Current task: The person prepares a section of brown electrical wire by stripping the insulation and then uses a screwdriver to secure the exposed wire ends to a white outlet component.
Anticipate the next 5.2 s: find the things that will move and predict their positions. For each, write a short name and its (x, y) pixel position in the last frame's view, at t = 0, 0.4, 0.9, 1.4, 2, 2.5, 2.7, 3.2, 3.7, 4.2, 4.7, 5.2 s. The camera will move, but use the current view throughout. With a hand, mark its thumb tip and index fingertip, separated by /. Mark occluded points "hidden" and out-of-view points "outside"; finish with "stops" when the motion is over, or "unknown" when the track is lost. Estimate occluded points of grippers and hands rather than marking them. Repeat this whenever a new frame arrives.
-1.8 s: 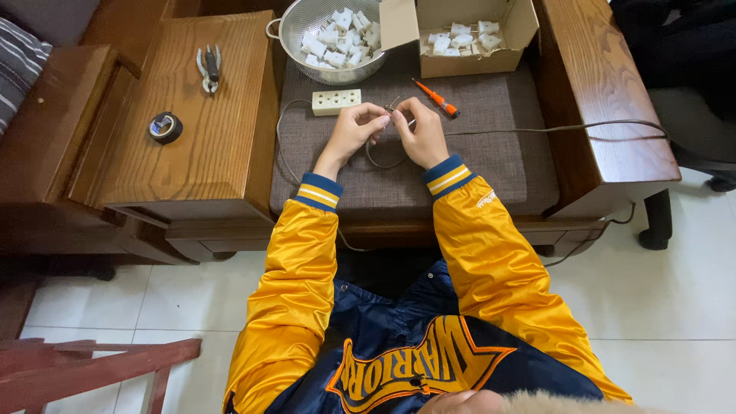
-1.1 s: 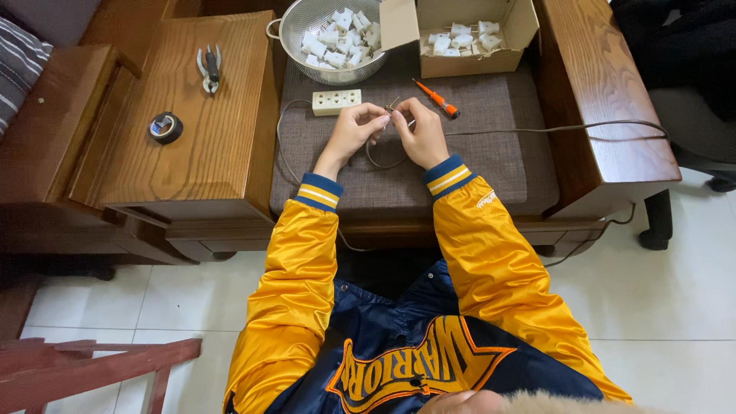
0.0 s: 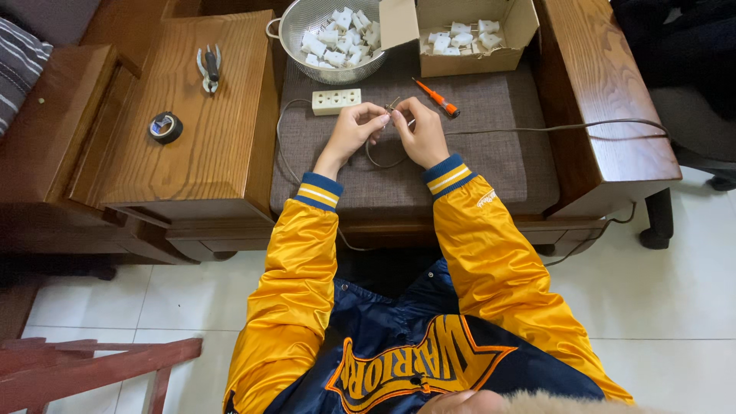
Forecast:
brown electrical wire: (389, 166) (389, 165) (389, 165) (389, 165) (375, 156) (419, 104) (415, 103) (377, 174) (401, 173) stops
metal plug pin: (393, 102) (393, 102) (393, 102) (393, 102) (378, 85) (295, 75) (286, 79) (272, 71) (315, 77) (354, 82) stops
left hand: (388, 117)/(389, 113) (389, 117)/(390, 113) (389, 117)/(389, 114) (389, 117)/(388, 114) (378, 104)/(377, 98) (312, 81)/(313, 78) (302, 82)/(305, 78) (284, 82)/(287, 78) (322, 81)/(328, 83) (350, 92)/(354, 93) stops
right hand: (395, 110)/(396, 113) (395, 110)/(396, 115) (396, 110)/(397, 114) (394, 111)/(396, 114) (399, 107)/(398, 110) (415, 124)/(416, 124) (439, 118)/(435, 108) (408, 181)/(405, 185) (418, 102)/(421, 96) (396, 125)/(403, 108) (403, 112)/(398, 96) (418, 109)/(403, 88)

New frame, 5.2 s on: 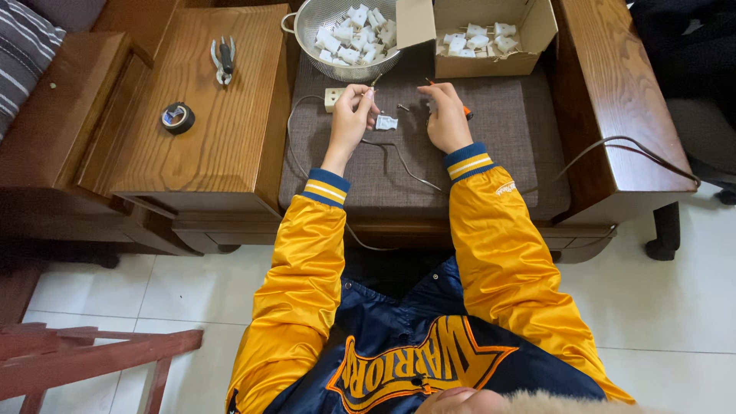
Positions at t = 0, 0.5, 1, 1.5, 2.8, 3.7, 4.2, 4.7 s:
metal plug pin: (376, 80) (378, 80) (382, 85) (390, 92) (391, 100) hidden hidden hidden
left hand: (370, 91)/(373, 92) (371, 91)/(375, 94) (395, 104)/(389, 108) (400, 117)/(398, 108) (397, 116)/(399, 109) (402, 122)/(401, 106) stops
right hand: (433, 109)/(419, 87) (406, 120)/(405, 113) (406, 110)/(408, 108) (402, 107)/(402, 106) (399, 112)/(401, 112) (403, 108)/(402, 110) stops

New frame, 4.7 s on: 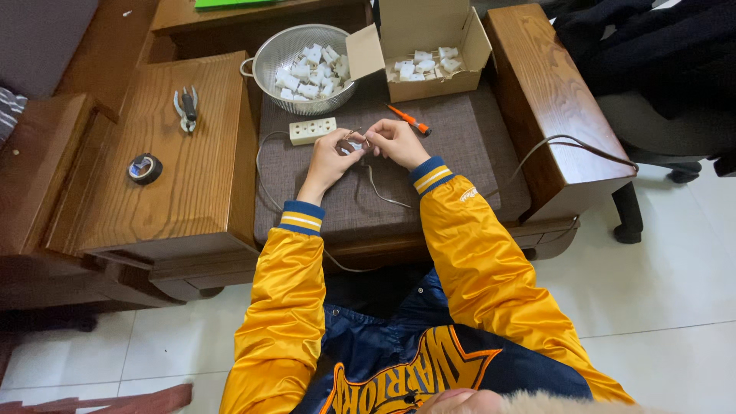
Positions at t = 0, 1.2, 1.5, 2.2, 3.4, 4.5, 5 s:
left hand: (364, 152)/(364, 139) (369, 156)/(359, 145) (366, 153)/(358, 144) (358, 137)/(355, 138) (356, 141)/(356, 141) (359, 145)/(358, 141) (361, 145)/(360, 139)

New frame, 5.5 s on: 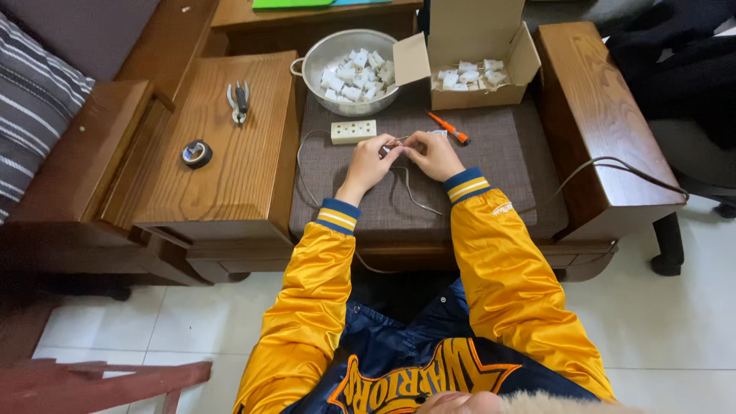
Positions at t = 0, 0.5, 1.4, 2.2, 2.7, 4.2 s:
left hand: (400, 149)/(400, 144) (402, 149)/(402, 145) (400, 146)/(399, 143) (410, 136)/(408, 133) stops
right hand: (404, 149)/(404, 145) (406, 151)/(404, 146) (405, 146)/(404, 145) (413, 141)/(412, 136) stops

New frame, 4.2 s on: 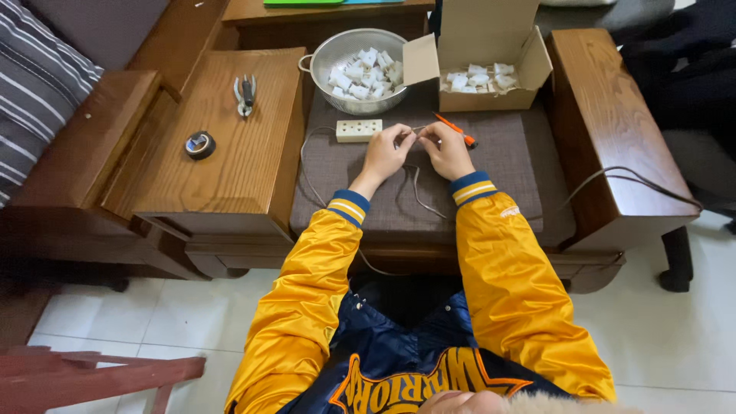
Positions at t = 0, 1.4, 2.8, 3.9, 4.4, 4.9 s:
metal plug pin: (419, 136) (436, 117) (429, 137) (423, 136) stops
right hand: (421, 138)/(421, 133) (434, 123)/(432, 122) (433, 124)/(431, 118) (427, 130)/(426, 127) (426, 131)/(421, 128) (425, 135)/(420, 131)

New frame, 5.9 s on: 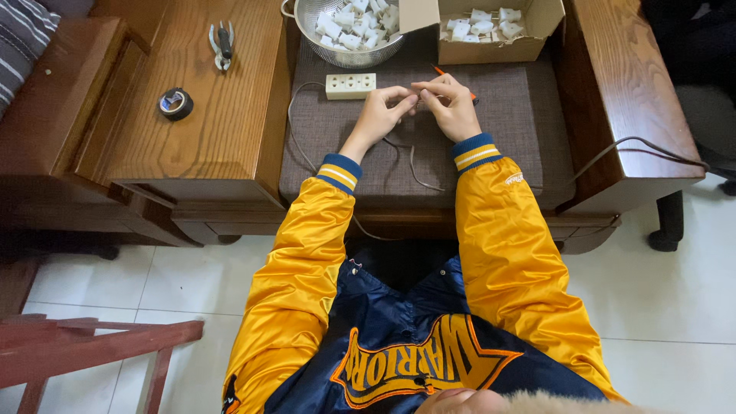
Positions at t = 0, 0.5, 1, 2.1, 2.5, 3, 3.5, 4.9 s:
metal plug pin: hidden (414, 80) (414, 81) (384, 66) (396, 71) stops
metal plug pin: (419, 92) (418, 92) (419, 94) (395, 66) (404, 70) stops
left hand: (417, 98)/(422, 95) (410, 87)/(412, 84) (412, 90)/(414, 88) (387, 79)/(391, 73) (397, 82)/(401, 79) (398, 82)/(401, 76) (400, 84)/(402, 80) (399, 81)/(407, 80)
right hand: (424, 90)/(416, 82) (419, 90)/(417, 90) (425, 86)/(421, 88) (390, 93)/(390, 91) (399, 92)/(406, 103) stops

